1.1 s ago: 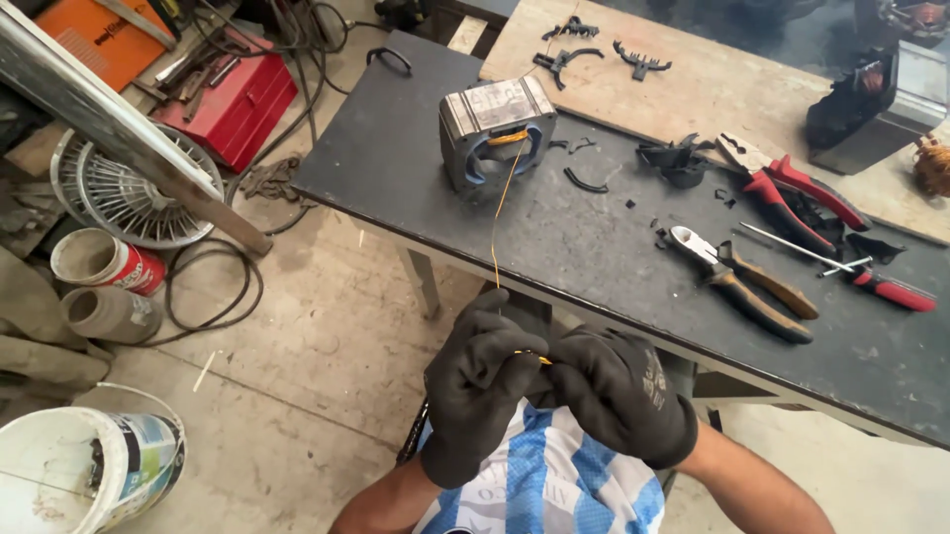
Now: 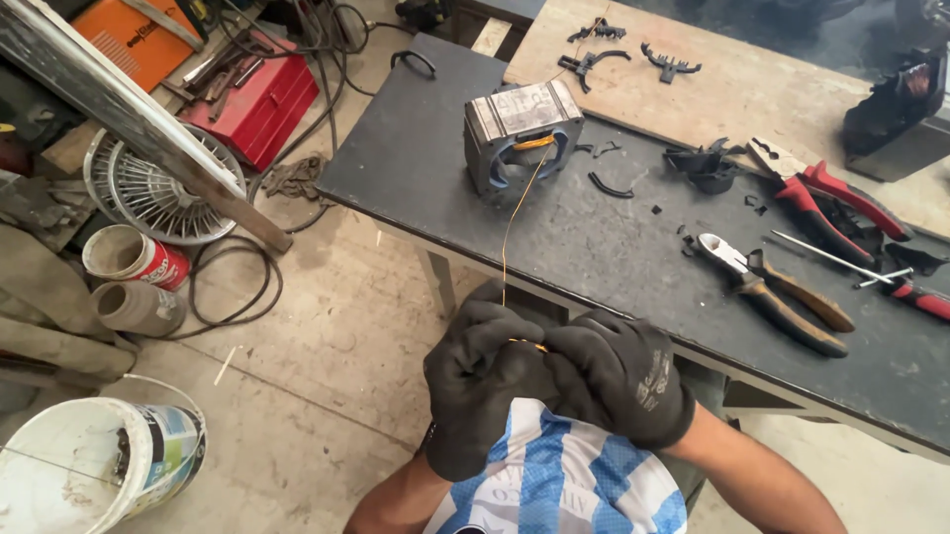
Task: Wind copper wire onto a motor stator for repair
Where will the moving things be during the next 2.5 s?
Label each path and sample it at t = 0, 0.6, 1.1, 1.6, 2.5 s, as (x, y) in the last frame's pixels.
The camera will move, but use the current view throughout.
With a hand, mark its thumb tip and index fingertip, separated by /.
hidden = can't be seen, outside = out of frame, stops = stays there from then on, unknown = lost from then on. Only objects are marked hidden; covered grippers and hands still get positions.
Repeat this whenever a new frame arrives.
thin copper wire: (536, 346) (539, 346) (537, 341) (535, 336) (541, 315)
left hand: (530, 352)/(538, 344) (535, 352)/(545, 342) (542, 348)/(542, 336) (537, 340)/(543, 330) (528, 314)/(517, 282)
right hand: (551, 364)/(550, 341) (552, 362)/(553, 358) (553, 351)/(549, 362) (550, 343)/(550, 357) (544, 331)/(544, 306)

